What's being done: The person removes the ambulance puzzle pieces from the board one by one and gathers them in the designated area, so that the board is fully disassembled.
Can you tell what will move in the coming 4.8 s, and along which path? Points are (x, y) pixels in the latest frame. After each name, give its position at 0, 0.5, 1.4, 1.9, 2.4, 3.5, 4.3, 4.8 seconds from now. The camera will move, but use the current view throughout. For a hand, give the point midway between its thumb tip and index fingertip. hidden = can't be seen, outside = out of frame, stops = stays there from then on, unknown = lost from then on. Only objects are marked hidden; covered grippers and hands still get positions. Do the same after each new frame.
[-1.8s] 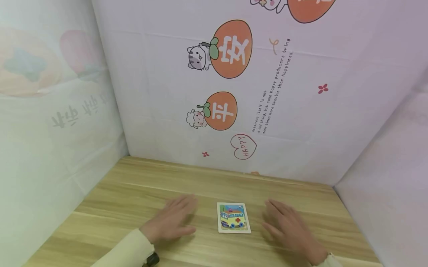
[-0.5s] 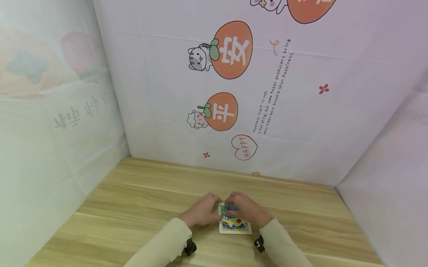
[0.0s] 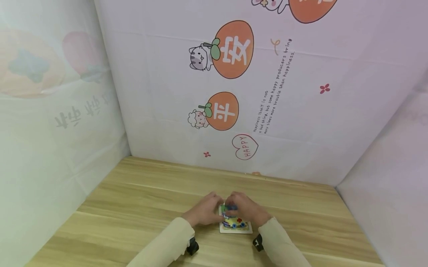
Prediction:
green puzzle piece: (225, 208) (225, 208) (225, 208) (224, 208) (225, 208) (252, 199) (262, 203) (262, 203)
right hand: (229, 211) (229, 211) (232, 209) (232, 209) (231, 205) (258, 195) (268, 200) (266, 199)

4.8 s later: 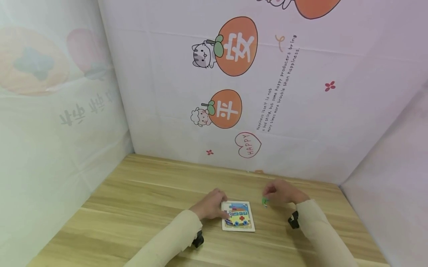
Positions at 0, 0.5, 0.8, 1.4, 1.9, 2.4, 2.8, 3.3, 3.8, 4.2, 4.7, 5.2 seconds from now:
blue puzzle piece with red spot: (237, 207) (237, 207) (237, 207) (237, 207) (237, 207) (237, 207) (236, 206) (235, 206) (237, 203) (249, 200) (278, 198) (282, 204)
right hand: (269, 197) (252, 199) (244, 205) (241, 208) (242, 209) (243, 208) (243, 208) (241, 204) (242, 200) (255, 198) (282, 196) (287, 202)

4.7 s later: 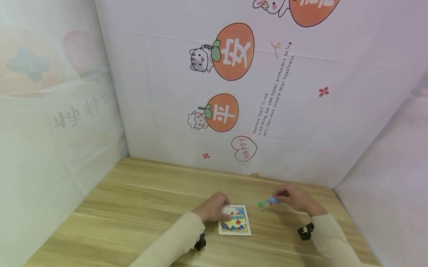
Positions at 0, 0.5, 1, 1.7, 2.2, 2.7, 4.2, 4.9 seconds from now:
left hand: (234, 212) (234, 212) (235, 212) (235, 212) (235, 213) (235, 213) (243, 213) (243, 214)
right hand: (278, 199) (283, 205) (282, 205) (268, 204) (249, 208) (245, 212) (246, 212) (250, 206)

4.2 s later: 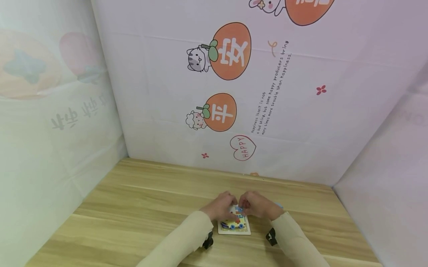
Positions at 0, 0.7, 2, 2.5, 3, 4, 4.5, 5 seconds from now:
light blue corner puzzle piece: (239, 211) (242, 210) (295, 208) stops
left hand: (242, 213) (242, 213) (242, 213) (242, 213) (242, 211) (229, 218) stops
right hand: (245, 211) (249, 205) (300, 204) (299, 205) (285, 200) (230, 218) stops

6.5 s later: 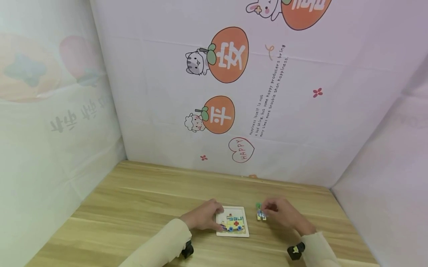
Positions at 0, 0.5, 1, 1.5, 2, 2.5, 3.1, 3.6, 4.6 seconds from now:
yellow puzzle piece with window: (231, 220) (231, 220) (231, 220) (231, 220) (231, 220) (231, 220) (231, 218) (234, 218) (279, 216)
right hand: (267, 212) (267, 215) (266, 215) (252, 213) (237, 218) (237, 220) (237, 216) (238, 213) (282, 208)

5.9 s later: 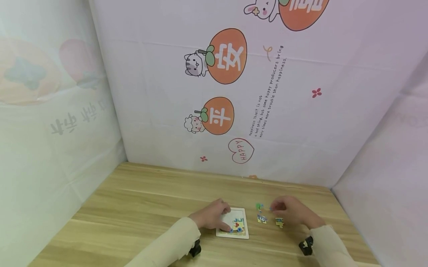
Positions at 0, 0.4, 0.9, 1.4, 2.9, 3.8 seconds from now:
puzzle piece with red cross: (239, 222) (239, 222) (239, 222) (239, 222) (256, 214) (300, 216)
right hand: (276, 213) (256, 213) (246, 221) (245, 222) (259, 211) (305, 215)

